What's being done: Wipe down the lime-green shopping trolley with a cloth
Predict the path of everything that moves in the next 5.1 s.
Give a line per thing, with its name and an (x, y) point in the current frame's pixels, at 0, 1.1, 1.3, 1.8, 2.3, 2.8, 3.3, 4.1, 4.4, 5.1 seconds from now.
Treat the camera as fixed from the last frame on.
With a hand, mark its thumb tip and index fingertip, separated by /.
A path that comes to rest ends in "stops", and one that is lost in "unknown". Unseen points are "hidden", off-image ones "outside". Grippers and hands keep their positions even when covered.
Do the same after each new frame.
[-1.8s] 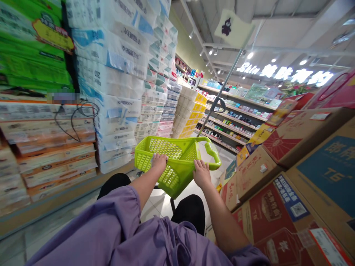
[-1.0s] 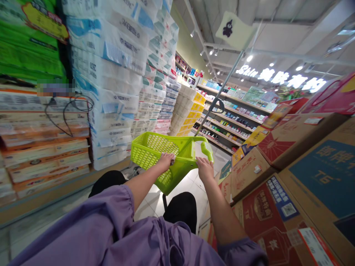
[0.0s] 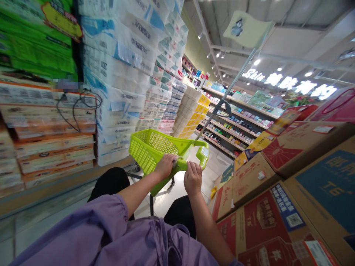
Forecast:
small grey-white cloth: (175, 160) (166, 159) (166, 161) (157, 158) (161, 165) (161, 173) (158, 166) (162, 171) (159, 165) (157, 169)
left hand: (175, 163)/(180, 158) (165, 170)/(174, 160) (164, 174)/(173, 168) (158, 169)/(166, 161) (159, 176)/(167, 169) (161, 172)/(164, 168) (156, 171)/(162, 167) (160, 173)/(165, 170) (158, 169)/(162, 166) (154, 164)/(157, 163)
right hand: (190, 171)/(187, 162) (192, 171)/(189, 164) (193, 171)/(190, 165) (185, 171)/(186, 162) (179, 171)/(181, 160) (179, 171)/(180, 161) (180, 171)/(181, 161) (170, 169)/(168, 158) (170, 169)/(171, 158) (170, 168)/(171, 160)

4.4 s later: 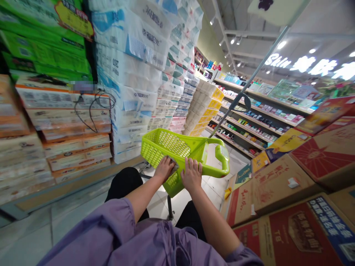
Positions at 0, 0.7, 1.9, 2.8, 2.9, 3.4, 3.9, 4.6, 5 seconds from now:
small grey-white cloth: (173, 166) (171, 169) (164, 158) (181, 169) (170, 168) (174, 161) (163, 156) (167, 163) (170, 162)
left hand: (172, 170)/(176, 167) (167, 164)/(170, 163) (173, 162)/(176, 160) (180, 169)/(186, 165) (182, 172)/(188, 165) (179, 166)/(184, 161) (167, 161)/(173, 155) (178, 164)/(184, 159) (181, 163)/(186, 159)
right hand: (185, 171)/(186, 159) (185, 170)/(186, 161) (187, 173)/(187, 164) (190, 174)/(189, 165) (190, 174)/(189, 165) (191, 177)/(189, 165) (189, 175)/(188, 164) (188, 174)/(187, 164) (205, 170)/(205, 170)

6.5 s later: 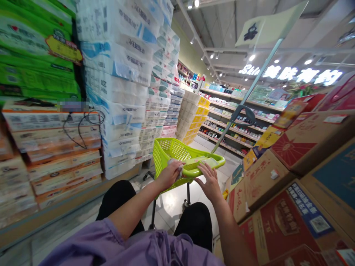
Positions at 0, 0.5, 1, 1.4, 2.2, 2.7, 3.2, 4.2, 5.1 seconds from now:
lime-green shopping trolley: (179, 159) (185, 159) (187, 164) (189, 166) (188, 166) (188, 166) (186, 166) (182, 166) (186, 166)
small grey-white cloth: (179, 170) (165, 166) (162, 166) (181, 160) (183, 161) (183, 162) (186, 162) (192, 162) (194, 167)
left hand: (182, 167)/(186, 164) (185, 169)/(185, 167) (182, 162)/(179, 162) (185, 161)/(182, 159) (183, 162)/(182, 159) (185, 164)/(183, 162) (181, 160)/(178, 162) (191, 162)/(192, 150) (180, 160)/(180, 156)
right hand: (195, 177)/(196, 167) (187, 173)/(189, 164) (196, 171)/(197, 163) (192, 171)/(193, 164) (191, 171)/(191, 164) (192, 171)/(192, 164) (191, 170)/(191, 164) (190, 171)/(189, 160) (198, 165)/(197, 166)

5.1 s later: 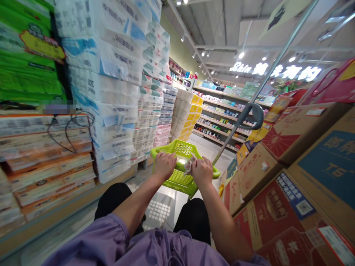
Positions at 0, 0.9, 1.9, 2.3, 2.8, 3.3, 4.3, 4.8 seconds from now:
small grey-white cloth: (190, 165) (188, 169) (169, 161) (170, 155) (173, 159) (185, 166) (193, 168) (193, 165)
left hand: (176, 159)/(175, 155) (175, 157)/(175, 154) (165, 159)/(168, 155) (166, 158)/(167, 156) (168, 159)/(169, 156) (169, 159)/(169, 155) (166, 159)/(168, 155) (184, 164)/(188, 158)
right hand: (194, 162)/(193, 164) (192, 164)/(192, 159) (172, 163)/(171, 156) (169, 160)/(169, 158) (176, 164)/(175, 156) (188, 163)/(189, 157) (198, 165)/(198, 166) (197, 161)/(197, 166)

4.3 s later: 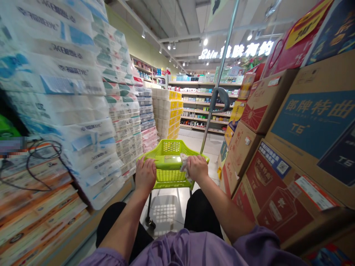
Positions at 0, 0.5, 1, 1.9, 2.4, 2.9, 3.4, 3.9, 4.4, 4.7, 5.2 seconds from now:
lime-green shopping trolley: (169, 163) (171, 160) (174, 161) (172, 161) (170, 161) (165, 161) (165, 161) (164, 161) (162, 162) stops
small grey-white cloth: (185, 165) (183, 162) (197, 168) (177, 162) (175, 159) (171, 158) (167, 158) (170, 160) (163, 160) (158, 161) (177, 161)
left hand: (155, 165)/(156, 160) (174, 164)/(176, 157) (172, 165)/(175, 159) (166, 164)/(169, 159) (166, 164)/(169, 159) (158, 162)/(158, 156) (161, 163)/(160, 156) (154, 162)/(155, 160) (155, 163)/(155, 161) stops
right hand: (188, 160)/(188, 161) (186, 157)/(188, 162) (194, 157)/(196, 164) (178, 166)/(181, 161) (174, 165)/(175, 157) (168, 165)/(166, 157) (166, 157)/(168, 158) (168, 156)/(169, 157) (162, 157)/(166, 159) (158, 160)/(162, 158) (180, 160)/(169, 156)

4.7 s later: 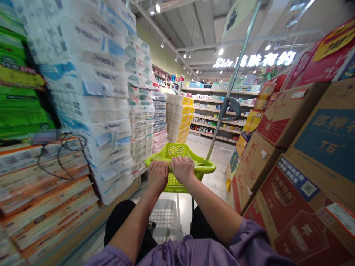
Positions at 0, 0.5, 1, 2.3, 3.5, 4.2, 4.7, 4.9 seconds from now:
lime-green shopping trolley: (175, 165) (175, 167) (174, 165) (176, 166) (178, 165) (179, 162) (180, 165) (183, 161)
small grey-white cloth: (171, 164) (189, 166) (178, 164) (175, 159) (193, 162) (182, 160) (192, 168) (185, 166)
left hand: (168, 166)/(168, 164) (169, 168)/(169, 165) (169, 168)/(169, 165) (170, 167)/(170, 164) (169, 168)/(170, 163) (173, 161)/(175, 153) (178, 166)/(179, 160) (182, 165)/(183, 163)
right hand: (171, 163)/(175, 162) (193, 165)/(182, 161) (180, 175)/(178, 163) (174, 159)/(176, 163) (193, 161)/(192, 162) (183, 163)/(182, 164) (193, 161)/(189, 164) (184, 170)/(181, 165)

